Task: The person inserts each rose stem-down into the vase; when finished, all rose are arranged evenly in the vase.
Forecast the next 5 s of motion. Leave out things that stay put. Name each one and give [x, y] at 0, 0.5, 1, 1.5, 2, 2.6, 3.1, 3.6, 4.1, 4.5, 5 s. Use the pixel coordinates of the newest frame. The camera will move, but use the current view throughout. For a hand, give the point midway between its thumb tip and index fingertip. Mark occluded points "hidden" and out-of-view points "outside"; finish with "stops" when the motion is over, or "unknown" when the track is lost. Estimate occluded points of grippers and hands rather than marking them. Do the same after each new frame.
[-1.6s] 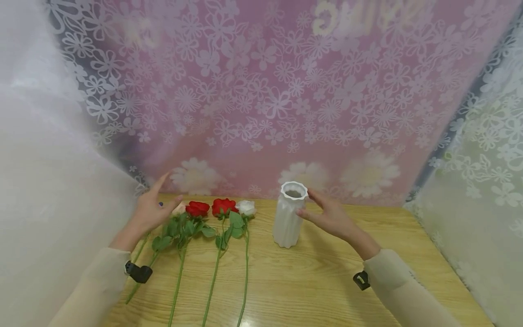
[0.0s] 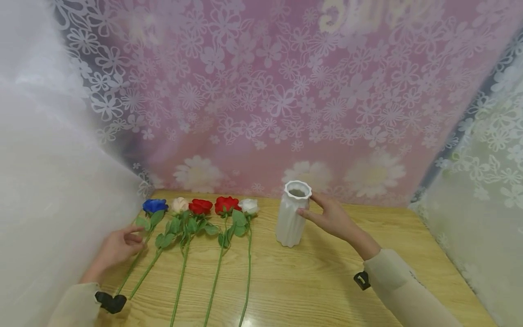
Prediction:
blue rose: [150, 230] [149, 230] [147, 227] [142, 210] [147, 185] [186, 162] [217, 143] [234, 130] [248, 122] [267, 119] [287, 130]
left hand: [152, 236] [152, 239] [149, 234] [148, 219] [160, 192] [197, 171] [225, 152] [244, 139] [260, 131] [277, 129] [295, 143]

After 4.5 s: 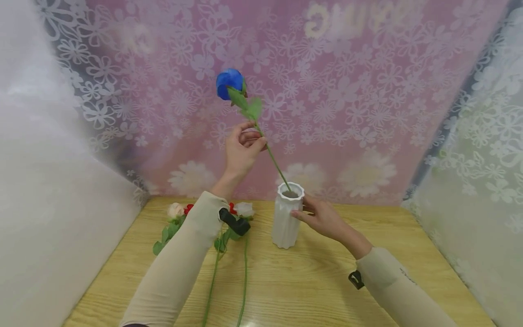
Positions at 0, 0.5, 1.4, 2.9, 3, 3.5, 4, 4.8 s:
blue rose: [256, 123] [276, 133] [289, 158] [293, 183] stops
left hand: [267, 132] [286, 145] [296, 167] [294, 184] [294, 185] [279, 180] [235, 182] [187, 210]

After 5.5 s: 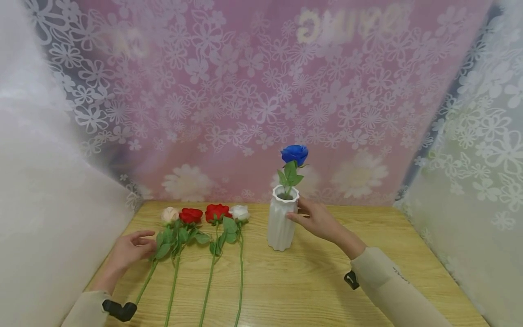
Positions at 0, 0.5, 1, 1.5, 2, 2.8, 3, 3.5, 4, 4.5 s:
peach rose: [162, 247] [162, 247] [162, 248] [166, 246] [161, 240] [154, 205] [159, 194] [183, 182] [202, 173] [224, 159]
left hand: [161, 237] [161, 244] [163, 249] [170, 251] [164, 243] [163, 207] [169, 199] [195, 186] [215, 176] [237, 163]

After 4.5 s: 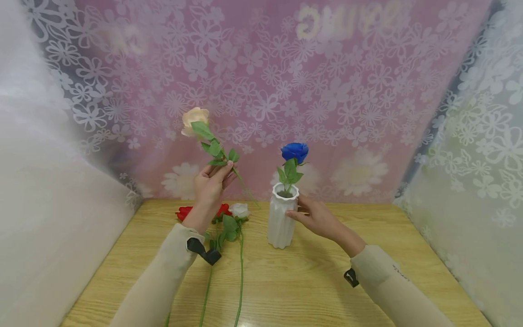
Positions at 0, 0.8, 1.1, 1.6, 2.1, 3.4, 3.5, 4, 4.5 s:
peach rose: [223, 157] [245, 153] [257, 162] [275, 171] [281, 178] [283, 190] stops
left hand: [237, 161] [257, 154] [270, 164] [281, 175] [286, 182] [237, 196] [229, 198] [198, 216] [181, 231]

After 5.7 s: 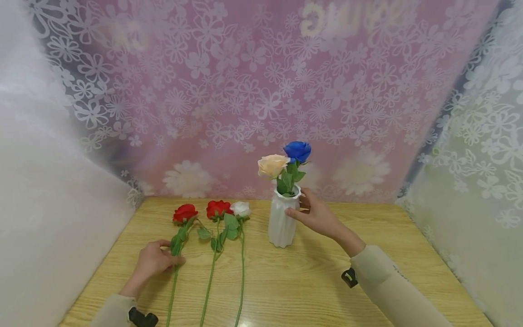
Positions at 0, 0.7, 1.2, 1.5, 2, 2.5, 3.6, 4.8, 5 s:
red rose: [177, 250] [174, 248] [176, 222] [177, 211] [194, 182] [208, 161] [259, 166] [279, 177] [282, 179]
left hand: [184, 251] [181, 248] [180, 219] [183, 206] [198, 181] [213, 161] [264, 163] [286, 178] [287, 179]

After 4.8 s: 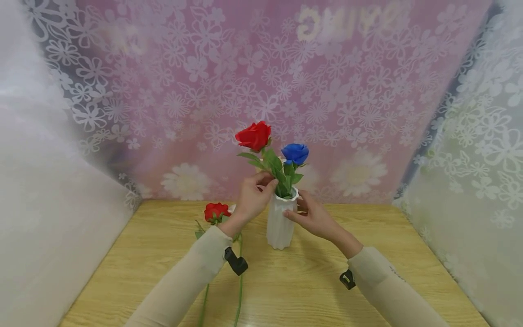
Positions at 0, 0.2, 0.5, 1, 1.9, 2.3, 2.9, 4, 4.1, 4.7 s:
red rose: [277, 179] [279, 180] [280, 185] [279, 188] stops
red rose: [213, 224] [213, 224] [213, 224] [213, 224] [213, 224] [213, 224] [213, 224] [212, 253] [212, 253] [207, 230]
left hand: [283, 180] [285, 181] [285, 187] [285, 189] [280, 194] [257, 204] [223, 227] [220, 254] [220, 254] [216, 231]

